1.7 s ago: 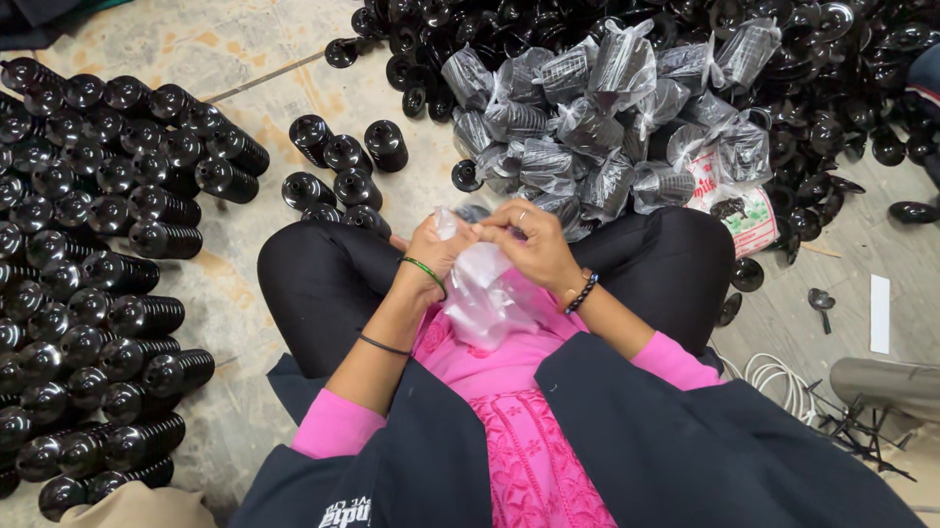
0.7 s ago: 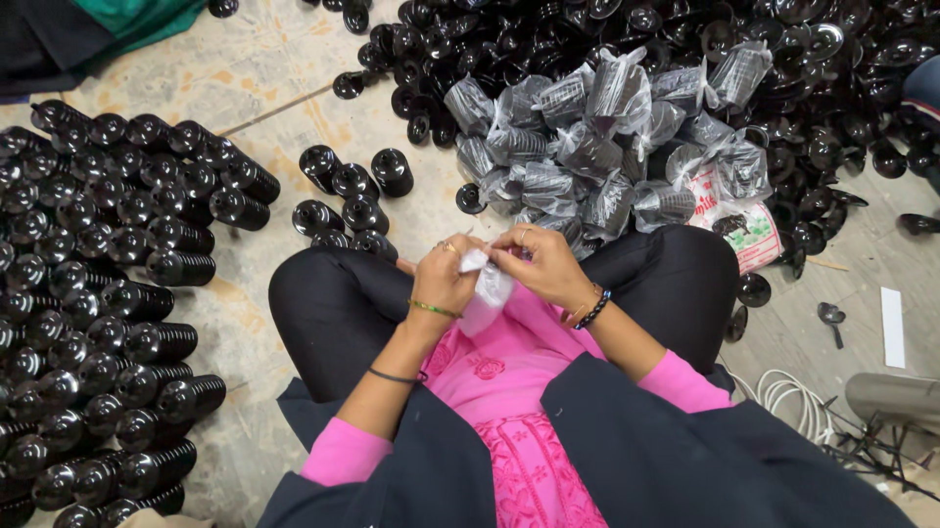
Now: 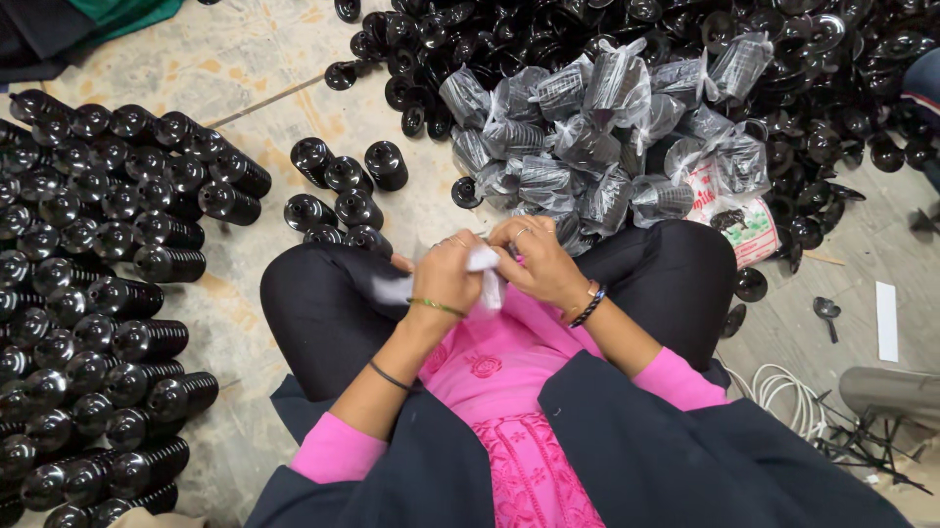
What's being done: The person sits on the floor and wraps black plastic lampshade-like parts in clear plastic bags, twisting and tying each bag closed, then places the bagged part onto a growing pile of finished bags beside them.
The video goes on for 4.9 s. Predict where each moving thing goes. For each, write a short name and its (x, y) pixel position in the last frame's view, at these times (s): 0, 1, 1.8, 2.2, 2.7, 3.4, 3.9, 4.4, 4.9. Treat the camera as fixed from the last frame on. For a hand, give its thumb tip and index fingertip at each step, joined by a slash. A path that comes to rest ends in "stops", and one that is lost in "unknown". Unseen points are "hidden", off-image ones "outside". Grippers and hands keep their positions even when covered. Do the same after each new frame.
bunch of clear plastic bags: (473, 276) (471, 276) (427, 273) (454, 258) (462, 264) (465, 272) (453, 349) (461, 275) (465, 277)
bagged stack of black plastic parts: (499, 264) (683, 61) (671, 73) stops
stack of black plastic parts: (386, 164) (386, 164) (454, 223) hidden hidden hidden (472, 240) stops
left hand: (482, 256)/(476, 248) (449, 237)/(455, 243) (403, 236)/(403, 243) (451, 213)/(442, 229) (451, 225)/(442, 236) (457, 231)/(445, 255) (440, 295)/(439, 311) (457, 220)/(455, 219) (443, 226)/(447, 229)
right hand: (498, 255)/(501, 250) (746, 24)/(738, 30) (458, 243)/(447, 208) (469, 232)/(464, 212) (478, 219)/(478, 222) (483, 217)/(481, 222) (512, 265)/(511, 273) (484, 215)/(492, 224) (489, 212)/(493, 224)

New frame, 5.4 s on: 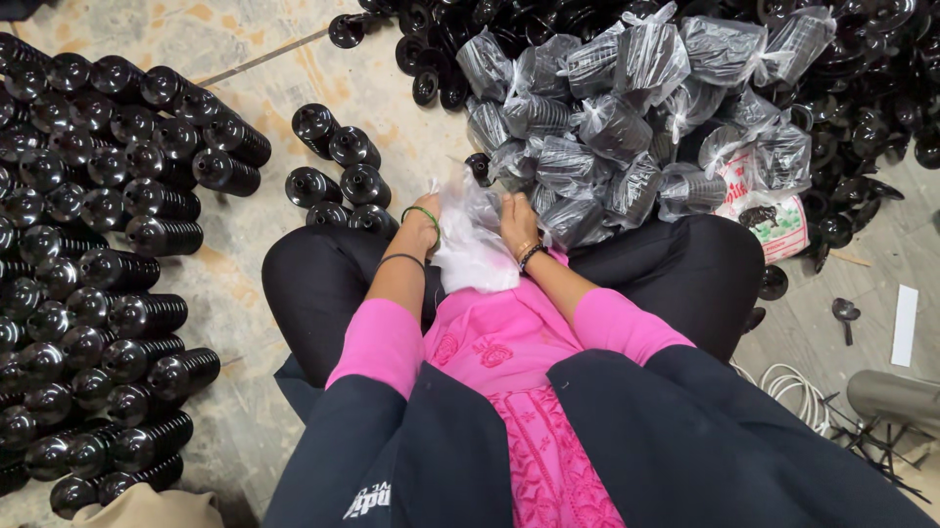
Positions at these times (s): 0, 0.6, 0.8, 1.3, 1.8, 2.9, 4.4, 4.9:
bunch of clear plastic bags: (470, 258) (468, 254) (471, 247) (421, 260) (457, 274) (484, 266) (483, 274) (486, 257)
stack of black plastic parts: (483, 216) (476, 223) (485, 210) (483, 172) (496, 222) (499, 221) (501, 227) (510, 248)
left hand: (451, 189)/(459, 200) (452, 198)/(448, 198) (459, 180)/(456, 176) (450, 210)/(439, 198) (492, 199)/(501, 204) (488, 220)/(476, 223) (488, 211)/(483, 207) (491, 229)/(481, 229)
right hand: (501, 182)/(503, 191) (494, 218)/(500, 211) (482, 201)/(487, 196) (544, 176)/(551, 179) (518, 215)/(514, 205) (503, 235)/(510, 229) (510, 233)/(513, 225) (503, 228)/(504, 222)

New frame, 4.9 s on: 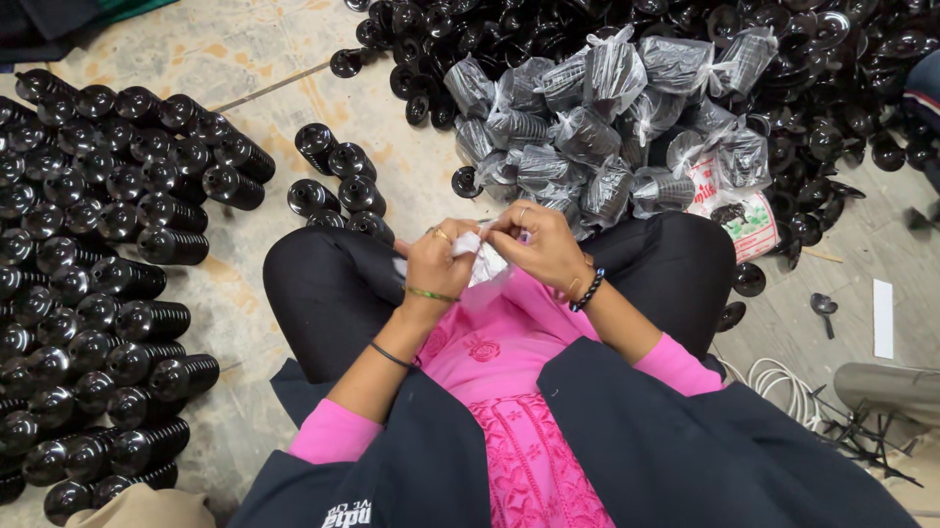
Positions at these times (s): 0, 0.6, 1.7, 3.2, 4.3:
bunch of clear plastic bags: (476, 264) (419, 246) (452, 282) (457, 265) (451, 329)
stack of black plastic parts: (496, 252) (501, 255) (642, 150) (659, 154) (659, 154)
left hand: (480, 238)/(470, 238) (477, 244)/(488, 233) (440, 250)/(446, 245) (438, 207)/(439, 204) (452, 307)/(467, 302)
right hand: (491, 237)/(491, 232) (499, 232)/(501, 230) (645, 116)/(657, 114) (481, 197)/(475, 196) (515, 270)/(502, 274)

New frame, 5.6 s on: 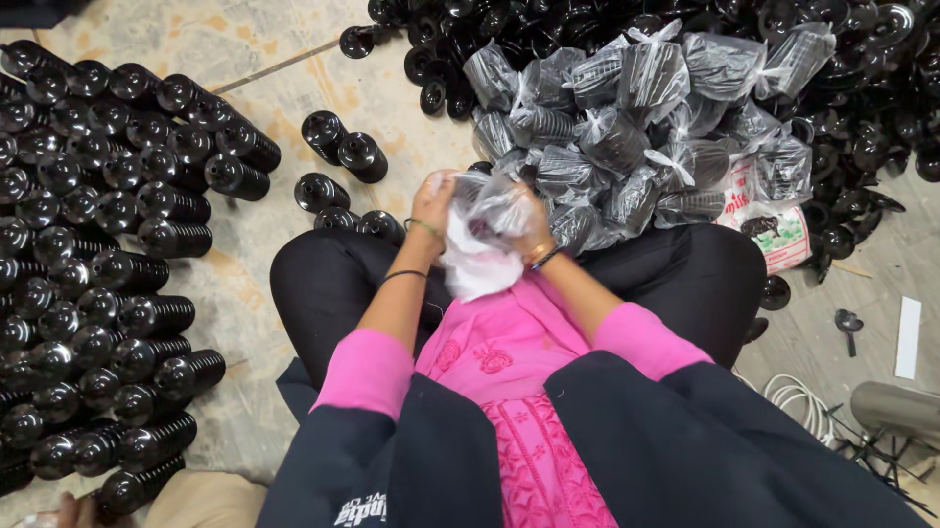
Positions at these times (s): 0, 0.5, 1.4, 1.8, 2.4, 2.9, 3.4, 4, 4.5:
bunch of clear plastic bags: (479, 267) (421, 284) (482, 278) (465, 295) (483, 300) (484, 259) (469, 289) (480, 282) (466, 300)
stack of black plastic parts: (493, 213) (494, 191) (508, 269) (503, 267) (506, 253) (496, 232) (510, 284) (497, 225) (484, 232)
left hand: (453, 173)/(460, 171) (451, 225)/(443, 221) (496, 231)/(483, 230) (495, 233)/(482, 230) (489, 229)/(481, 224) (471, 224)/(450, 231) (502, 238)/(491, 234) (476, 219)/(472, 218) (471, 216)/(461, 209)
right hand: (493, 199)/(492, 194) (551, 204)/(555, 205) (500, 242)/(502, 231) (502, 248)/(503, 245) (498, 237)/(500, 219) (514, 211)/(523, 211) (512, 229)/(513, 224) (499, 241)/(503, 238) (488, 283)/(489, 271)

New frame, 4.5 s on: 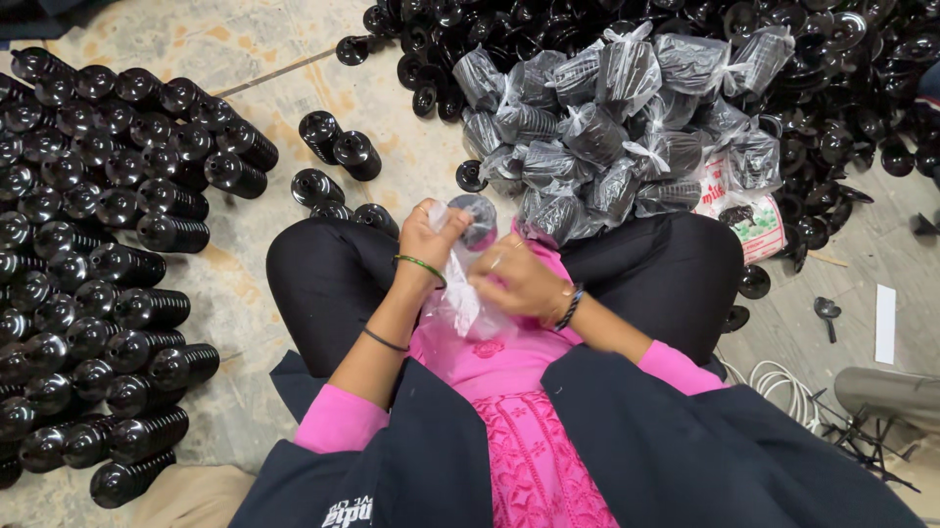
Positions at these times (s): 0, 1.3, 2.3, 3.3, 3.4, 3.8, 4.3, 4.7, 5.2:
bunch of clear plastic bags: (458, 299) (458, 275) (460, 279) (341, 239) (363, 229) (374, 207) (429, 247) (453, 259) (442, 341)
stack of black plastic parts: (473, 221) (498, 240) (481, 216) (598, 228) stops
stack of black plastic parts: (374, 220) (374, 220) (374, 220) (404, 228) (433, 220) (459, 208) (451, 198) (441, 188) (441, 188)
stack of black plastic parts: (332, 213) (332, 213) (332, 213) (356, 223) (380, 212) (394, 171) stops
left hand: (462, 217)/(452, 211) (471, 231)/(476, 223) (459, 214)/(450, 218) (365, 248)/(371, 235) (385, 244)/(392, 225) (371, 157)/(375, 163) (416, 190)/(413, 188) (434, 194)/(430, 214) (431, 301)/(419, 327)
right hand: (479, 279)/(480, 268) (492, 232)/(497, 232) (498, 214)/(507, 213) (399, 244)/(407, 217) (426, 231)/(440, 210) (461, 208)/(473, 180) (457, 186)/(451, 180) (480, 197)/(476, 199) (515, 289)/(509, 294)

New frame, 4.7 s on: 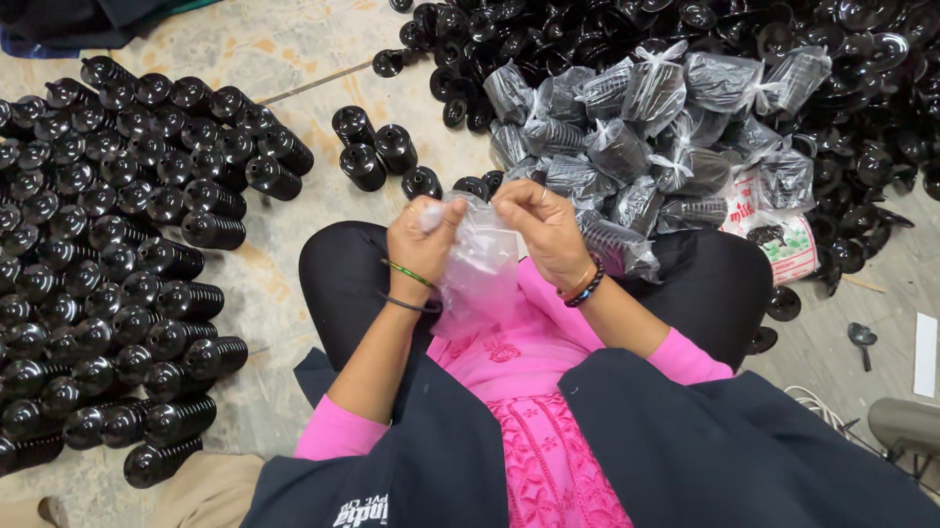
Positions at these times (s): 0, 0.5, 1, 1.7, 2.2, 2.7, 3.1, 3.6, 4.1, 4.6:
bunch of clear plastic bags: (476, 267) (461, 348) (489, 260) (489, 259) (440, 270) (473, 281) (491, 277) (478, 289) (498, 274) (494, 270)
stack of black plastic parts: (470, 192) (470, 192) (470, 192) (517, 204) (514, 180) (527, 256) (534, 260) (526, 253) (525, 233) (512, 199)
left hand: (461, 203)/(455, 222) (453, 308)/(439, 333) (452, 214)/(451, 218) (474, 192)/(471, 199) (472, 221)/(462, 221) (508, 200)/(510, 209) (511, 219)/(487, 223) (497, 227)/(494, 228) (496, 229)/(484, 232) (491, 217)/(478, 218)
right hand: (505, 207)/(502, 209) (536, 300)/(529, 304) (470, 173)/(482, 186) (506, 224)/(506, 202) (555, 195)/(558, 195) (526, 211)/(524, 202) (517, 234)/(508, 218) (513, 233)/(512, 231) (514, 229)/(518, 221) (525, 205)/(526, 204)

